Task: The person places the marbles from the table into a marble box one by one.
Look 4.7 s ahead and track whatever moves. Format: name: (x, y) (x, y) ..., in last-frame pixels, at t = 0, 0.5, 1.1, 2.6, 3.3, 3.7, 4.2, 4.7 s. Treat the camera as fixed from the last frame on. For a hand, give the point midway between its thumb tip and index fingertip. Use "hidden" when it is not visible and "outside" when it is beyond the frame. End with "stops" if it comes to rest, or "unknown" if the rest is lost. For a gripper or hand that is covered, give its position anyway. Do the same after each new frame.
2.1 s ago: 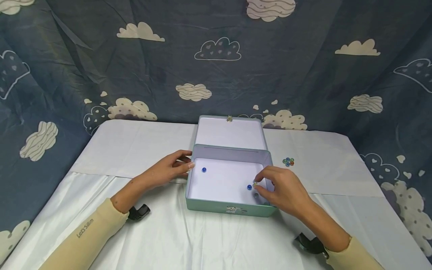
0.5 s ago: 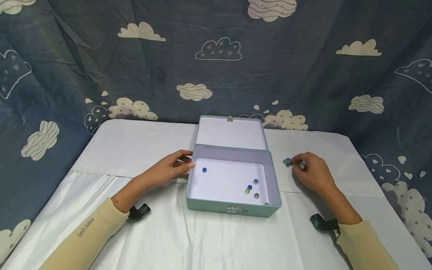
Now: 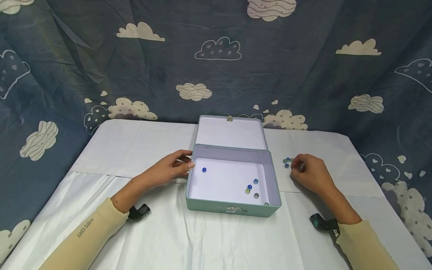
red glass marble: hidden hidden (282, 165) (256, 183) (249, 197) stops
right hand: (298, 168) (296, 165) (288, 165) (262, 185) (265, 179) (283, 163) (294, 160) (294, 164)

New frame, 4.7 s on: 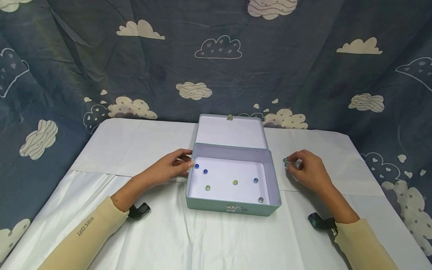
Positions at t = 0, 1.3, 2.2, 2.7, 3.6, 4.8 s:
light blue glass marble: (286, 164) (285, 165) (278, 166) (270, 172) (258, 183) (258, 183)
right hand: (294, 163) (291, 165) (284, 166) (275, 172) (271, 175) (298, 158)

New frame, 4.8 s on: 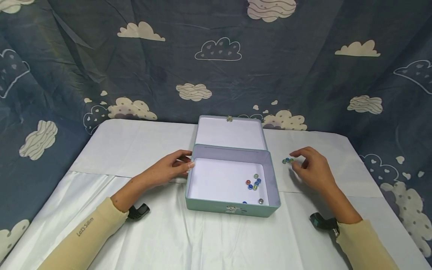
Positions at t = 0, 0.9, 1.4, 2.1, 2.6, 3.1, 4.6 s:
green glass marble: (292, 160) (291, 165) (290, 164) (287, 163) (277, 167) (268, 173) (213, 194)
right hand: (297, 159) (297, 165) (299, 167) (293, 164) (284, 167) (274, 174) (290, 159)

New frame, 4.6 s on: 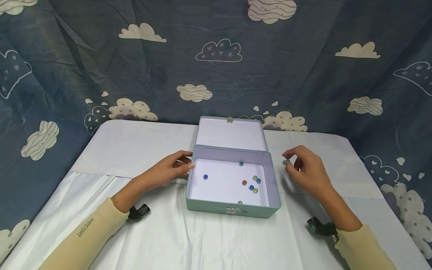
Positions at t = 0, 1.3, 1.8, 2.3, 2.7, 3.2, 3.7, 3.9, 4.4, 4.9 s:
blue glass marble: hidden (291, 165) (289, 164) (284, 164) (278, 166) (270, 171) (263, 175) (261, 177) (212, 171) (212, 171)
right hand: (290, 159) (296, 166) (295, 164) (289, 163) (283, 166) (276, 171) (269, 176) (268, 178) (270, 174) (285, 161)

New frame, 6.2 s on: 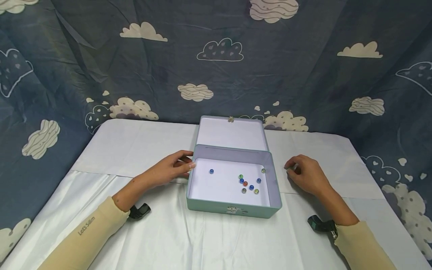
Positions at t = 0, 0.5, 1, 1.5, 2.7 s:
green glass marble: (287, 169) (285, 165) (282, 164) (278, 164) (268, 173)
right hand: (293, 169) (291, 166) (288, 164) (284, 164) (273, 174)

